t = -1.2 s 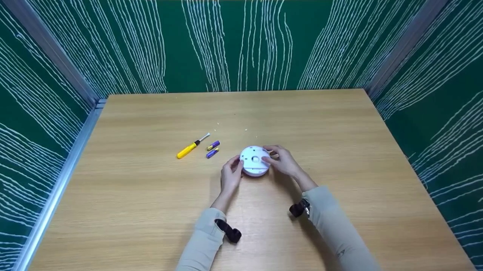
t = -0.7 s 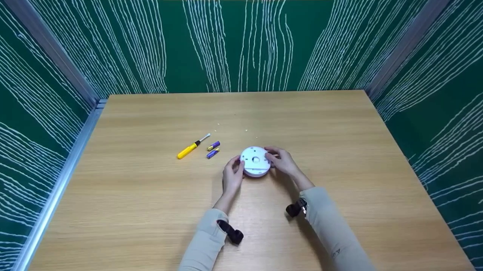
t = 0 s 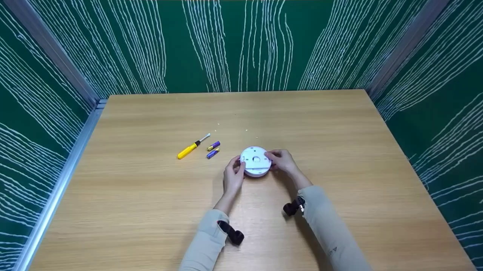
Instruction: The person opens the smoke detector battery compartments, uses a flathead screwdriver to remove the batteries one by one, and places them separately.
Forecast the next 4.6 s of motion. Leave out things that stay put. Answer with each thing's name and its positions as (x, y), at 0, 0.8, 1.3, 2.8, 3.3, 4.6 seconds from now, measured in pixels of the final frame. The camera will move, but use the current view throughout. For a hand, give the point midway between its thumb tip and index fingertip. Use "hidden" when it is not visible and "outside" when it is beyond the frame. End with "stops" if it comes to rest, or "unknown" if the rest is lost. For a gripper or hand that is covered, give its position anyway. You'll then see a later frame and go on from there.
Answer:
left hand: (252, 158) (252, 159) (252, 159) (255, 154) (256, 157) (260, 169)
right hand: (275, 152) (275, 155) (276, 156) (279, 152) (279, 156) (279, 168)

